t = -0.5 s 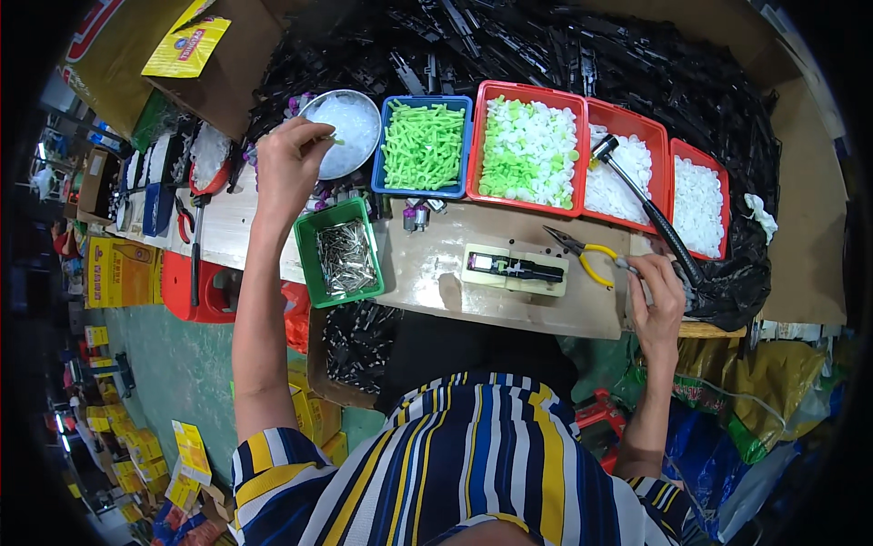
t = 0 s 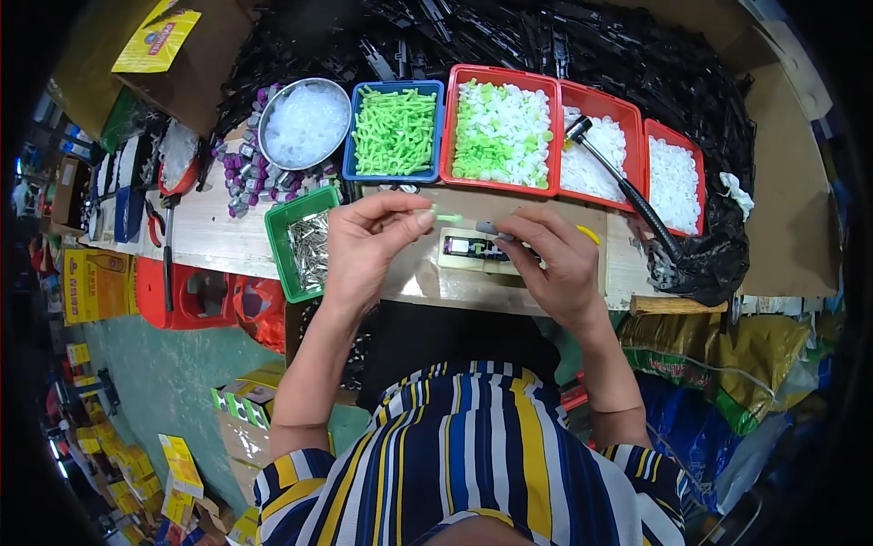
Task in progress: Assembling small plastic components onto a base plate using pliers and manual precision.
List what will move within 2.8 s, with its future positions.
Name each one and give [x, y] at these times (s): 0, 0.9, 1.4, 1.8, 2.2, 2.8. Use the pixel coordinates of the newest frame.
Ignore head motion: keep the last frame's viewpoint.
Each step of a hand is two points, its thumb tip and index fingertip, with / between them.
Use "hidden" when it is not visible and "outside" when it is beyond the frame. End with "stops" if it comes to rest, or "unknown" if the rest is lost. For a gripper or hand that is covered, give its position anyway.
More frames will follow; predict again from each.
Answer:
small green plastic pin with clear cap: [446, 217] [474, 243] [488, 249] [499, 254] [500, 257] [491, 253]
small gray plastic part: [488, 228] [487, 248] [506, 259] [524, 265] [532, 265] [536, 259]
left hand: [426, 217]/[425, 200] [471, 241]/[471, 226] [478, 249]/[481, 239] [485, 256]/[490, 247] [486, 265]/[490, 248] [487, 279]/[494, 259]
right hand: [505, 240]/[502, 224] [506, 268]/[503, 245] [508, 277]/[511, 245] [524, 282]/[529, 255] [532, 283]/[534, 257] [539, 273]/[540, 251]

